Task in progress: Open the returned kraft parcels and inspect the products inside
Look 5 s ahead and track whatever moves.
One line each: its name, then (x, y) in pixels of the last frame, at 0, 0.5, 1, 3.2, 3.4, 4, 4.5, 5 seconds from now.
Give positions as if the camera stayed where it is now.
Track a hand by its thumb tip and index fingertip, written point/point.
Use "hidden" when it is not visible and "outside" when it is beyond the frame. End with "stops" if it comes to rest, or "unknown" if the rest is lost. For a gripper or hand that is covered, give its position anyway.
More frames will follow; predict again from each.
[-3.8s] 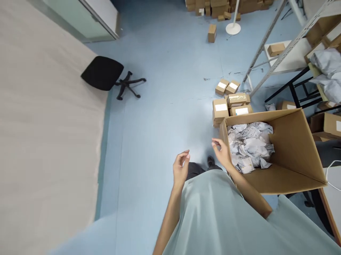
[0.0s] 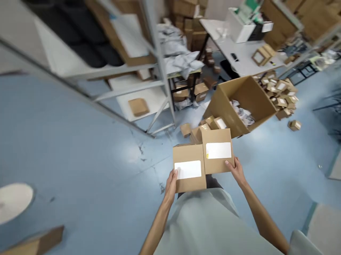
kraft box with white label: (189, 168) (277, 156) (305, 131) (269, 22) (264, 22) (250, 38) stops
kraft box with white and yellow label: (218, 150) (295, 165) (317, 141) (264, 28) (260, 29) (254, 39) stops
left hand: (177, 168)/(179, 168) (270, 149)/(257, 149) (300, 124)/(286, 129) (266, 24)/(260, 31) (261, 22)/(255, 29) (246, 41)/(244, 43) (248, 41)/(245, 44) (271, 50)/(267, 55)
right hand: (225, 161)/(226, 157) (298, 177)/(290, 175) (323, 150)/(313, 151) (270, 28)/(265, 32) (266, 30)/(261, 33) (260, 39)/(255, 42) (259, 40)/(255, 44) (267, 45)/(261, 48)

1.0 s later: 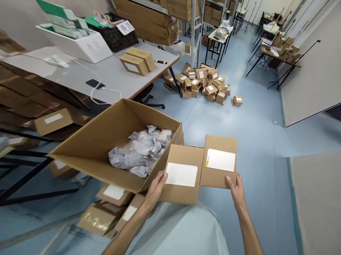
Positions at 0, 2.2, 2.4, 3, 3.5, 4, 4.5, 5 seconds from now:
kraft box with white label: (182, 174) (92, 14) (88, 16) (103, 45) (103, 43) (106, 44) (106, 44) hidden
kraft box with white and yellow label: (219, 161) (108, 25) (107, 29) (115, 42) (116, 44) (119, 43) (119, 43) hidden
left hand: (167, 171)/(172, 171) (89, 18)/(93, 30) (82, 18)/(88, 31) (101, 50)/(102, 54) (102, 49)/(103, 54) (124, 49)/(128, 58) (168, 76)/(172, 80) (193, 109)/(195, 111)
right hand: (227, 175)/(228, 170) (114, 19)/(116, 26) (113, 23)/(115, 31) (121, 38)/(122, 44) (121, 40)/(125, 46) (125, 43)/(125, 49) (153, 67)/(153, 75) (172, 107)/(172, 113)

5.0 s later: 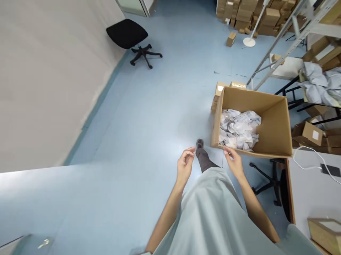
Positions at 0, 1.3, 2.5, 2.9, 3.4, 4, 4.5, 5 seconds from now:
plain kraft box with clear-taped seam: hidden (239, 91) (239, 91) (239, 93) (237, 89) (240, 57) (208, 40) (166, 67)
left hand: (195, 153)/(193, 156) (203, 17)/(199, 21) (246, 65)/(246, 67) (238, 87)/(238, 88) (237, 85)/(236, 84) (241, 51)/(240, 54) (214, 36)/(215, 45) (174, 57)/(176, 66)
right hand: (225, 151)/(222, 148) (213, 38)/(212, 46) (244, 72)/(242, 76) (238, 92)/(236, 96) (238, 86)/(237, 91) (237, 55)/(237, 60) (202, 35)/(200, 47) (159, 56)/(155, 67)

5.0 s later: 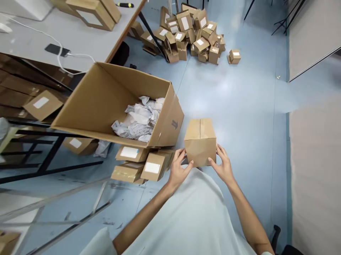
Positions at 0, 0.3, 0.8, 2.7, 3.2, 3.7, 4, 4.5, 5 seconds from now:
narrow kraft box with glossy yellow tape: (91, 13) (91, 13) (91, 13) (91, 13) (91, 13) (91, 13) (91, 13) (63, 0) outside
plain kraft box with clear-taped seam: (200, 142) (212, 87) (183, 14) outside outside outside stops
black and yellow utility knife: (125, 5) (125, 5) (125, 5) (125, 5) (125, 5) (125, 5) (113, 9) outside (77, 26)
left hand: (192, 161)/(191, 150) (202, 107)/(203, 100) (180, 40)/(180, 39) outside outside unknown
right hand: (209, 158)/(213, 143) (219, 107)/(224, 97) (197, 41)/(197, 22) outside outside outside (111, 3)/(110, 4) outside (71, 12)/(71, 16)

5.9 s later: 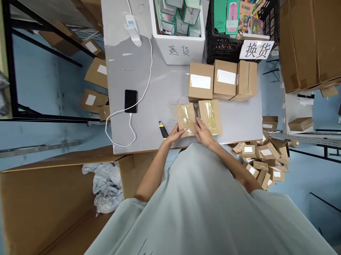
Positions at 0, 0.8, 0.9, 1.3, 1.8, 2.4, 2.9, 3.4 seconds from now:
narrow kraft box with glossy yellow tape: (186, 119) (220, 113) (219, 112) (218, 114) (195, 123) (205, 99) (219, 120) (224, 111)
wider kraft box with glossy yellow tape: (210, 117) (235, 114) stops
left hand: (188, 128)/(185, 121) (218, 124)/(210, 115) (218, 124)/(210, 115) (214, 125)/(209, 119) (190, 128)/(183, 122) (195, 106)/(193, 98) (209, 126)/(207, 119) (212, 118)/(211, 109)
right hand: (194, 131)/(192, 121) (236, 123)/(241, 116) (235, 123)/(240, 115) (218, 104)/(218, 100) (207, 126)/(207, 120) (215, 103)/(214, 103) (228, 128)/(228, 125) (233, 118)/(231, 115)

